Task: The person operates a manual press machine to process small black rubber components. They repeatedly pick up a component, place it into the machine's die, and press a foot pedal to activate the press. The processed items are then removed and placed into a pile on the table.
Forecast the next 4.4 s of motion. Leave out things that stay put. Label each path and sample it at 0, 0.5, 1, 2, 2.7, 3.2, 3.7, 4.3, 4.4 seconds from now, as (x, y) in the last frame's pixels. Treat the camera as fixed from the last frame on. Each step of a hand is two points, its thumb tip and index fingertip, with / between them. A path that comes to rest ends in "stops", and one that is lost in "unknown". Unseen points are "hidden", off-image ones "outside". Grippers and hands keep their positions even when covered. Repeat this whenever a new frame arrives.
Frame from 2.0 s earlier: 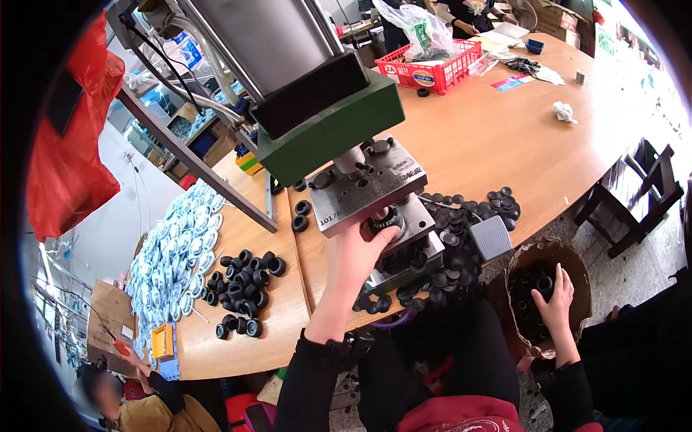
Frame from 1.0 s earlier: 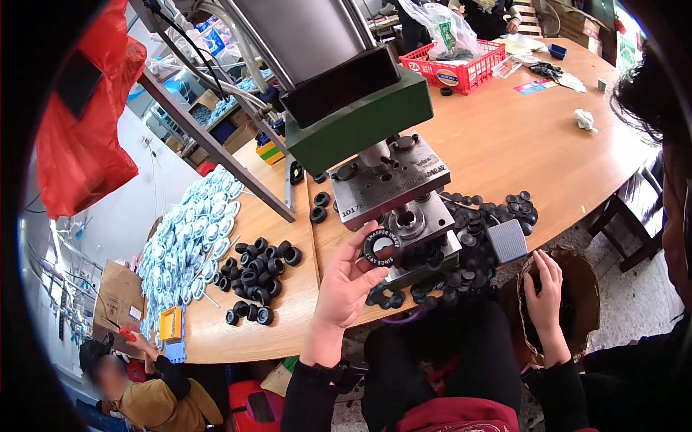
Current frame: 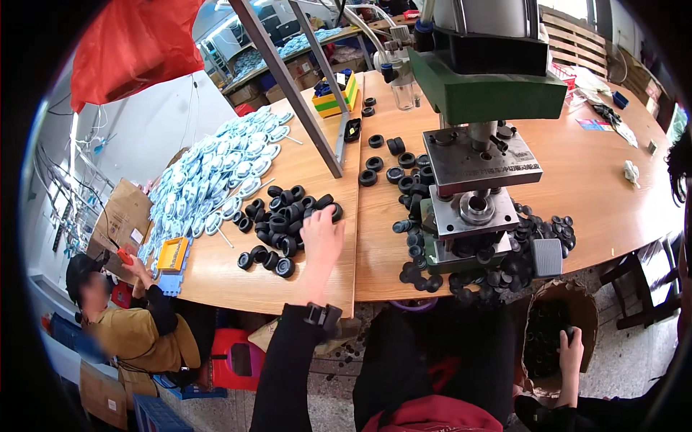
black rubber tire: (334, 213) (335, 196) (436, 217) (465, 204) (461, 210) (456, 206) (453, 202) (462, 210) (462, 210)
left hand: (342, 223)/(332, 208) (330, 199)/(327, 182) (425, 223)/(426, 203) (480, 212)/(465, 196) (477, 210)/(465, 194) (476, 216)/(463, 194) (472, 217)/(463, 186) (338, 226)/(328, 209) (338, 225)/(326, 202)
right hand: (563, 334)/(571, 328) (555, 297)/(563, 281) (545, 289)/(549, 276) (555, 297)/(557, 286) (533, 271)/(533, 260) (544, 280)/(546, 269) (540, 278)/(547, 262) (535, 266)/(548, 246) (541, 270)/(554, 249)

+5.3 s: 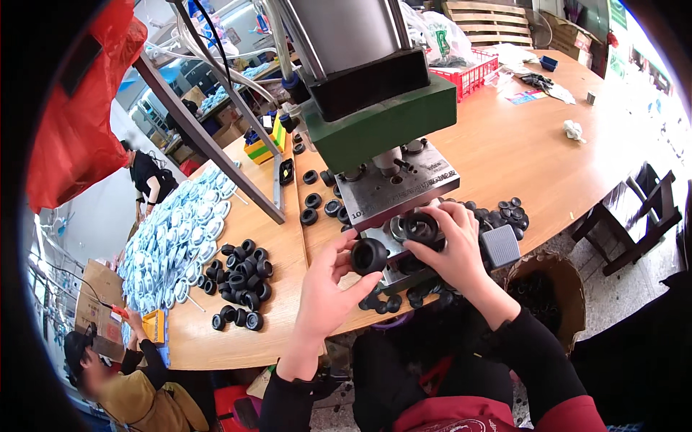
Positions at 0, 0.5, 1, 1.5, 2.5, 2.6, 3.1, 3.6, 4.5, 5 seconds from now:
black rubber tire: (369, 256) (399, 225) (408, 219) (425, 218) (488, 255) (530, 269) hidden hidden hidden hidden
black rubber tire: (264, 269) (264, 269) (264, 269) (264, 265) (391, 234) (399, 225) (402, 221) (419, 220) (420, 220) hidden
black rubber tire: hidden hidden hidden hidden (259, 257) (259, 257) (259, 257) (259, 257) (337, 281) (401, 224)
left hand: (379, 277)/(359, 235) (413, 230)/(397, 214) (419, 229)/(397, 209) (265, 276)/(261, 253) (402, 250)/(381, 223) (412, 239)/(394, 218) (421, 230)/(403, 215) (276, 272)/(255, 261) (347, 298)/(327, 258) (416, 238)/(399, 221)
right hand: (413, 245)/(427, 209) (549, 299)/(570, 275) (491, 259)/(498, 232) (504, 247)/(504, 231) (480, 270)/(498, 247) (521, 277)/(536, 260) (512, 270)/(524, 246) (492, 252)/(497, 235) (404, 228)/(421, 205) (541, 300)/(567, 271)

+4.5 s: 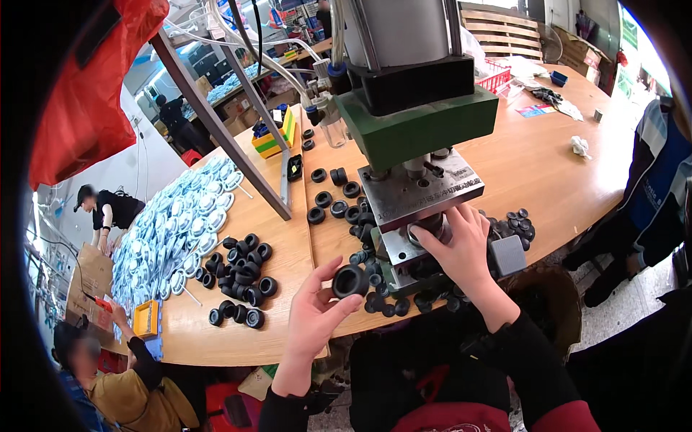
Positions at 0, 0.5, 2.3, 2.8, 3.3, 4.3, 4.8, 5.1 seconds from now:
black rubber tire: (348, 282) (415, 227) (437, 238) hidden hidden hidden hidden hidden
black rubber tire: (255, 319) (255, 319) (381, 258) (411, 228) (413, 226) (423, 228) (426, 228) (524, 277)
black rubber tire: (267, 286) (267, 286) (267, 286) (267, 286) (267, 286) (277, 277) (363, 267) (402, 235)
left hand: (359, 300)/(339, 259) (430, 243)/(413, 225) (377, 282)/(355, 240) (424, 243)/(406, 220) (427, 232)/(405, 212) (284, 287)/(271, 268) (375, 286)/(355, 245) (413, 254)/(395, 223)
right hand: (418, 232)/(436, 210) (541, 309)/(568, 282) (435, 253)/(455, 223) (543, 308)/(566, 286) (512, 269)/(527, 240) (491, 256)/(494, 234) (415, 235)/(435, 210) (514, 287)/(533, 266)

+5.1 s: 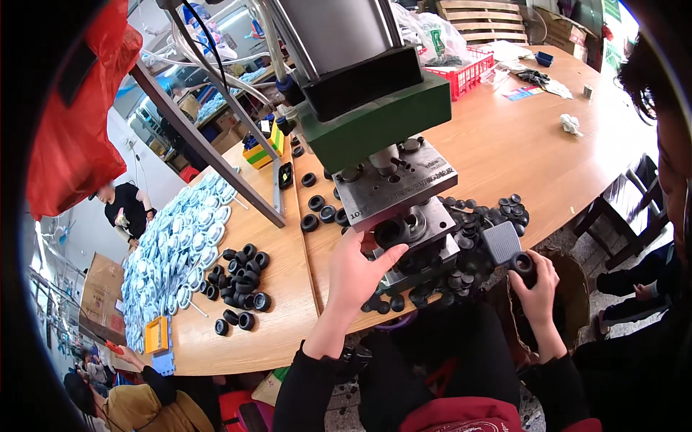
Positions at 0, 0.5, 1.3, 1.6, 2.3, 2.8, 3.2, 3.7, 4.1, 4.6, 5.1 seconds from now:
black rubber tire: (390, 232) (403, 220) (411, 222) (411, 222) (523, 271) hidden hidden hidden hidden hidden hidden
black rubber tire: (261, 301) (261, 301) (258, 307) (281, 288) (384, 237) (406, 219) (405, 228) (405, 228) (410, 223) (474, 254) hidden
black rubber tire: hidden hidden hidden hidden hidden hidden hidden (253, 278) (305, 279) (385, 252) (397, 219)
left hand: (401, 250)/(381, 220) (421, 227)/(398, 214) (262, 311)/(260, 295) (292, 301)/(276, 278) (395, 253)/(377, 221) (416, 230)/(393, 212) (361, 270)/(342, 253) (258, 291)/(242, 278) (308, 301)/(289, 264) (392, 277)/(371, 236) (413, 231)/(391, 211)
right hand: (512, 276)/(530, 253) (543, 277)/(558, 253) (497, 247)/(498, 225) (433, 239)/(449, 202) (514, 282)/(531, 260) (534, 267)/(550, 242) (490, 246)/(496, 226) (504, 254)/(503, 233) (410, 224)/(427, 195) (468, 270)/(483, 236) (552, 282)/(569, 260)

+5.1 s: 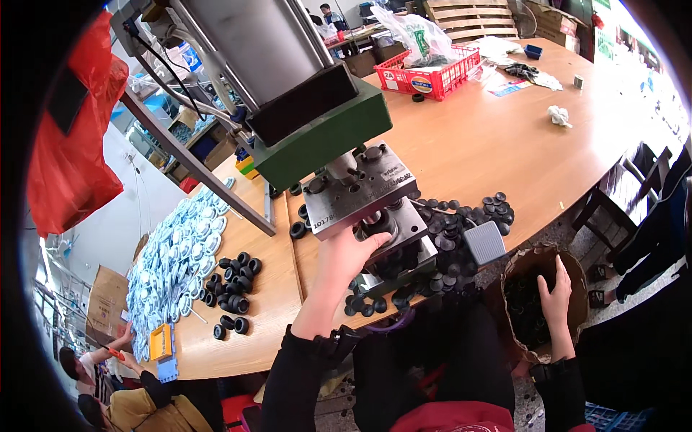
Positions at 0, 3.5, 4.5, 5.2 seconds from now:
black rubber tire: (375, 225) (400, 225) (377, 227) (375, 230)
left hand: (387, 236)/(365, 217) outside (388, 238)/(369, 225) (314, 283)/(296, 268)
right hand: (542, 279)/(559, 256) (471, 248)/(477, 230) (482, 259)/(482, 245) (479, 250)/(488, 229)

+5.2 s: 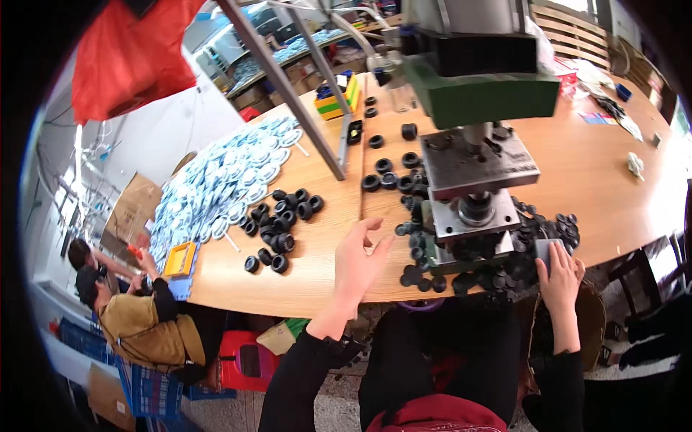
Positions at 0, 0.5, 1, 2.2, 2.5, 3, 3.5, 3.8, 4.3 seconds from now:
black rubber tire: (279, 264) (281, 262) (349, 250) (470, 204) (472, 209) (472, 209) (473, 208) (474, 207) (547, 237)
black rubber tire: hidden hidden (406, 214) (406, 214) (406, 214) (397, 234) (387, 255) (395, 260) (448, 255)
left hand: (386, 240)/(371, 219) (293, 263)/(279, 257) (356, 266)/(342, 234) (482, 215)/(465, 193) (394, 216)/(387, 203) (385, 213)/(384, 198) (372, 263)/(374, 240) (393, 282)/(386, 242) (435, 280)/(428, 234)
right hand: (543, 262)/(556, 245) (529, 246)/(540, 221) (473, 214)/(494, 192) (557, 282)/(571, 259) (538, 262)/(551, 243) (516, 252)/(528, 228) (453, 204)/(484, 188) (468, 218)/(493, 192) (535, 257)/(580, 220)

